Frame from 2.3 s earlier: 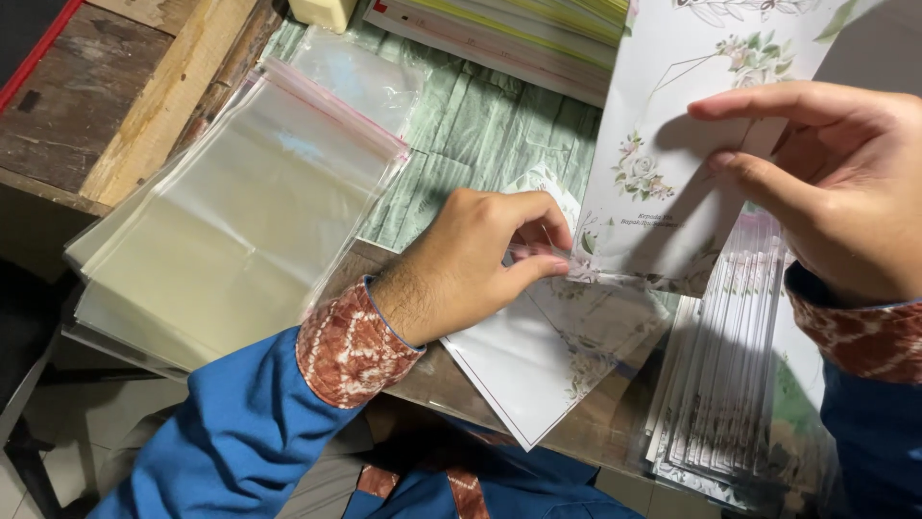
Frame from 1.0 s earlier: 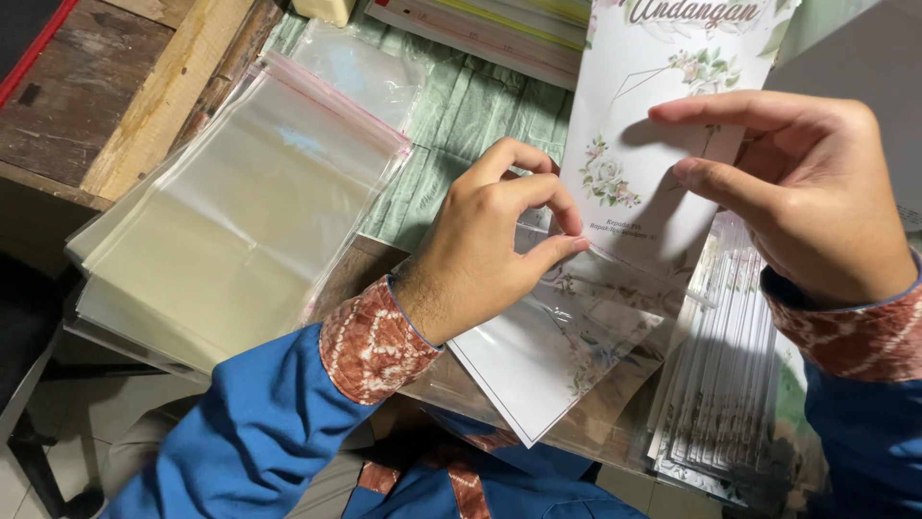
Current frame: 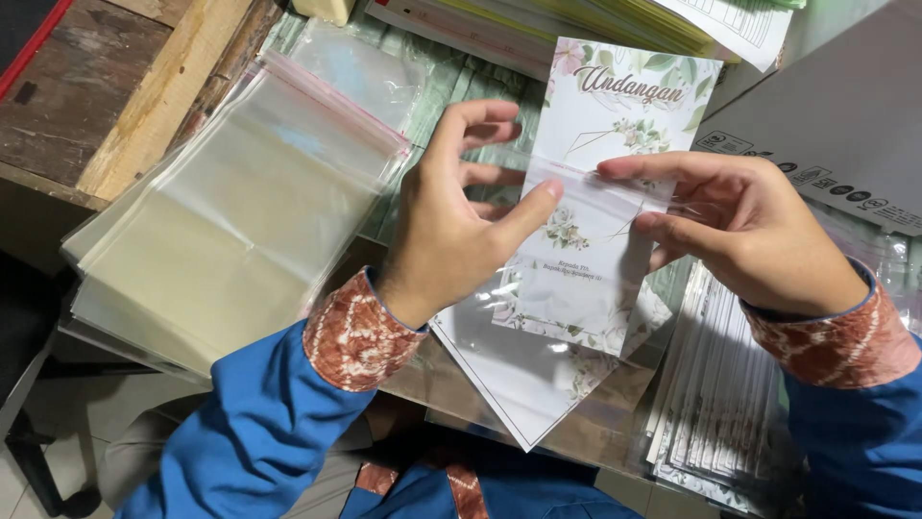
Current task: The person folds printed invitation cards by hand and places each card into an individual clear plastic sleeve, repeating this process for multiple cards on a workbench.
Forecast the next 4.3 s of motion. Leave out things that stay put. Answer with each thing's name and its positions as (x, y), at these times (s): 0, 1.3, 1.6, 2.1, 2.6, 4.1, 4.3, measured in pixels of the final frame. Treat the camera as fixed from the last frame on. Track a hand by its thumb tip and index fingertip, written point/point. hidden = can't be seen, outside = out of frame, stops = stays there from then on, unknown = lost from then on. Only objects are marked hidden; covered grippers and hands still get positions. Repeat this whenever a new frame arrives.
folded floral invitation card: (605, 199) (615, 235) (700, 146) (750, 94) (747, 97) (734, 98) (745, 122)
clear plastic sleeve: (559, 317) (575, 339) (567, 369) (555, 366) (556, 378) (571, 316) (567, 319)
left hand: (557, 193)/(513, 114) (537, 208)/(553, 214) (542, 231)/(549, 230) (562, 239)/(569, 231) (552, 280)/(573, 254) (491, 253)/(547, 261) (532, 237)/(542, 262)
right hand: (634, 223)/(606, 174) (635, 227)/(614, 189) (737, 153)/(713, 94) (790, 130)/(777, 95) (781, 115)/(810, 9) (754, 138)/(806, 51) (745, 181)/(794, 107)

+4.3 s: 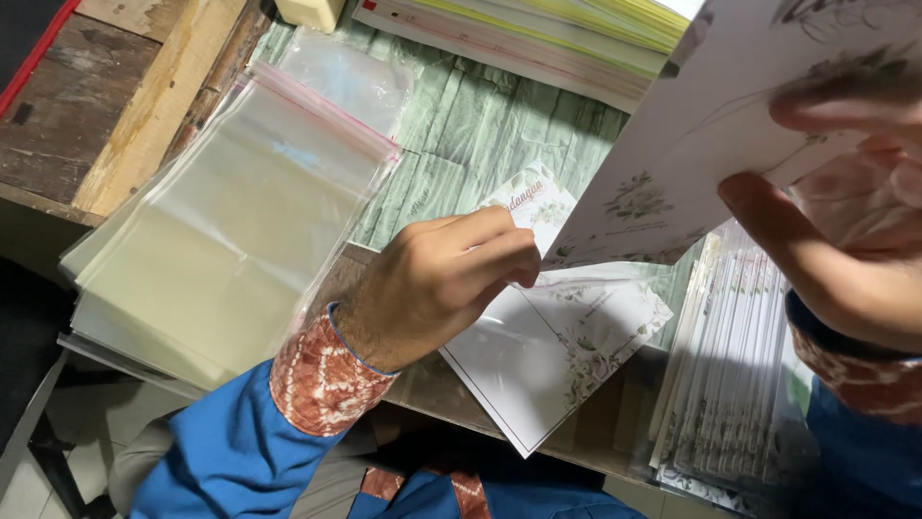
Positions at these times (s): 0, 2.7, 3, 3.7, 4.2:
folded floral invitation card: (728, 123) hidden (717, 277) (782, 57) (801, 48)
clear plastic sleeve: (547, 332) (524, 328) (517, 323) (553, 280) (549, 278)
left hand: (512, 247)/(520, 273) (500, 240)/(516, 276) (525, 247)/(503, 272) (527, 232)/(525, 212) (510, 230)/(513, 219)

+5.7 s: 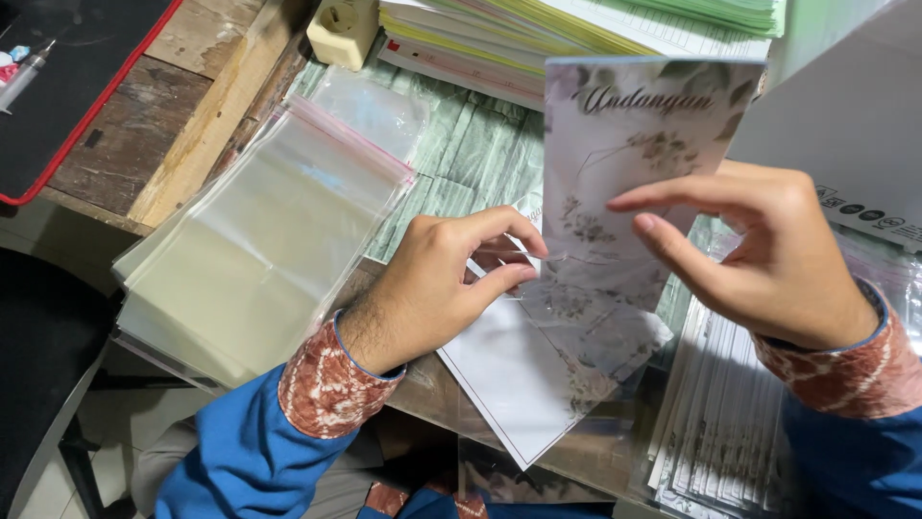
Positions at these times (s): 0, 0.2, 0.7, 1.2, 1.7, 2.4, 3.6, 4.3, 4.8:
folded floral invitation card: (634, 202) (692, 128) (666, 149) (665, 147) (645, 162) (659, 139) (730, 122) (738, 177) (747, 317)
clear plastic sleeve: (555, 382) (556, 383) (545, 386) (537, 381) (537, 388) (536, 382) (311, 205) (475, 244) (503, 267)
left hand: (537, 272)/(536, 262) (537, 282)/(537, 259) (553, 313)/(548, 259) (560, 322)/(547, 252) (561, 326)/(548, 253) (553, 293)/(534, 248) (414, 149)/(372, 130) (471, 285)/(463, 278) (513, 319)/(519, 315)
right hand: (632, 224)/(619, 204) (699, 155)/(692, 126) (675, 162)/(668, 136) (672, 164)/(670, 133) (649, 171)/(642, 150) (664, 164)/(664, 144) (777, 109)/(776, 59) (778, 217)/(771, 142) (773, 356)/(787, 284)

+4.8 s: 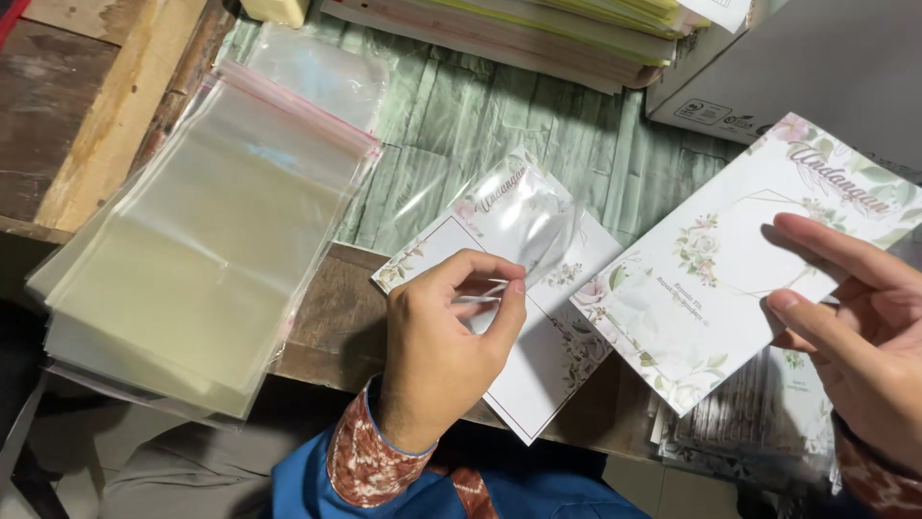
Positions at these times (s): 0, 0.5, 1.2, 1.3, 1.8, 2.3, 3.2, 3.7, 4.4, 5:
folded floral invitation card: (749, 259) (755, 312) (768, 289) (757, 282) (694, 276) (655, 294) (507, 364) (519, 338) (667, 358) (887, 319)
clear plastic sleeve: (497, 231) (522, 232) (535, 257) (538, 262) (572, 316) (543, 373) (526, 372) (545, 339) (693, 335) (888, 304)
left hand: (514, 287)/(520, 281) (559, 315)/(584, 303) (616, 320)/(620, 320) (640, 344)/(645, 341) (703, 420)/(741, 376) (560, 311)/(570, 280) (559, 309)/(570, 279) (557, 269)/(565, 243) (674, 212)/(676, 165) outside
right hand: (779, 296)/(787, 222) (789, 357)/(798, 279) (776, 343)/(820, 272) (761, 338)/(818, 269) (702, 331)/(733, 274) (675, 354)/(710, 271) (677, 334)/(613, 334) (799, 307)/(793, 243) (823, 384)/(812, 310) (912, 463)/outside

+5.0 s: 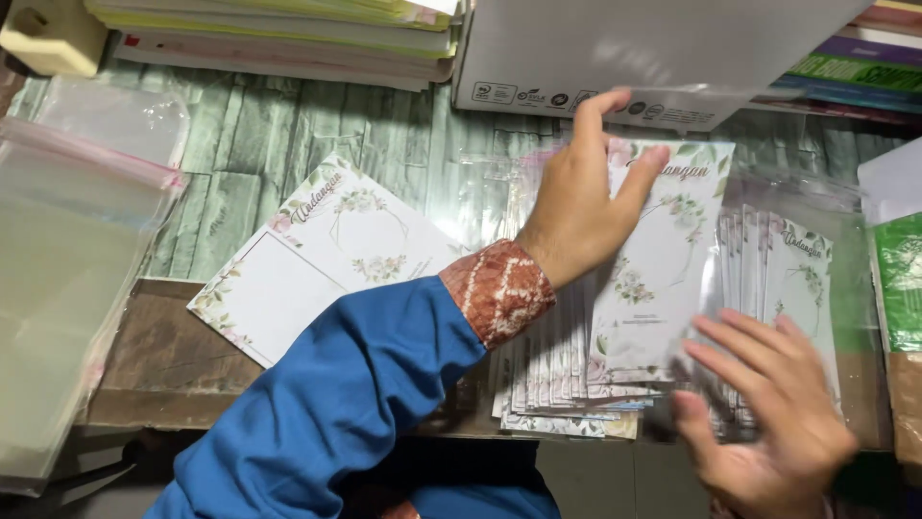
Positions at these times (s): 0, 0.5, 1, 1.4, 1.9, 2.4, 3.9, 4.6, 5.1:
folded floral invitation card: (660, 259) (604, 261) stops
clear plastic sleeve: (663, 245) (612, 246) stops
floral invitation card with blue-cornered inside: (343, 281) (343, 281) (340, 299) (336, 303) (335, 298) (340, 328) (313, 319) (318, 351) (205, 305)
stack of unfolded floral invitation cards: (343, 284) (343, 284) (335, 301) (321, 306) (306, 303) (300, 343) (223, 389) stops
left hand: (661, 158)/(634, 99) (467, 280)/(438, 208) (351, 363)/(311, 282) (340, 367)/(296, 292) (328, 408)/(294, 333) (311, 480)/(279, 415) (190, 475)/(172, 478) (206, 457)/(151, 435) (101, 470)/(86, 465)
right hand: (686, 392)/(699, 354) (616, 361)/(634, 339) (451, 348)/(433, 305) (282, 254)/(301, 250) (294, 255)/(314, 252) (329, 194)/(328, 194) (325, 233)/(315, 219) (325, 220)/(314, 202) (321, 186)/(316, 157)

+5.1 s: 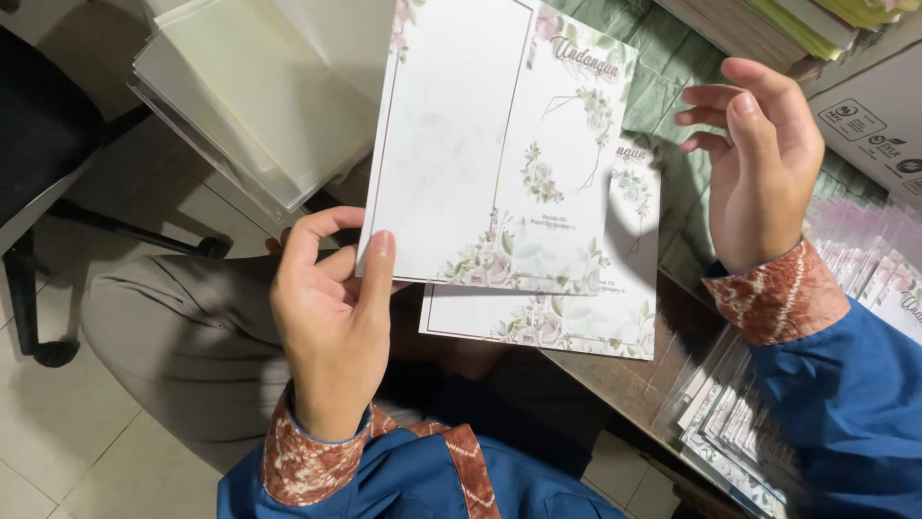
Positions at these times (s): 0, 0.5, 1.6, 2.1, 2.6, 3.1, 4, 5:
floral invitation card with blue-cornered inside: (501, 151) (486, 142) (706, 68) (566, 250) (548, 331) (551, 336) (562, 342) (573, 341)
left hand: (390, 237)/(371, 224) (415, 227)/(370, 213) (432, 199)/(423, 94) (440, 270)/(428, 210) (430, 398)/(490, 272) (535, 336)/(531, 256) (529, 310)/(533, 251) (539, 308)/(541, 253)
right hand: (735, 101)/(722, 72) (663, 137)/(668, 89) (762, 142)/(755, 161) (693, 241)/(696, 211) (627, 288)/(615, 251) (596, 259)/(606, 251) (575, 268)/(571, 261) (586, 254)/(582, 262)

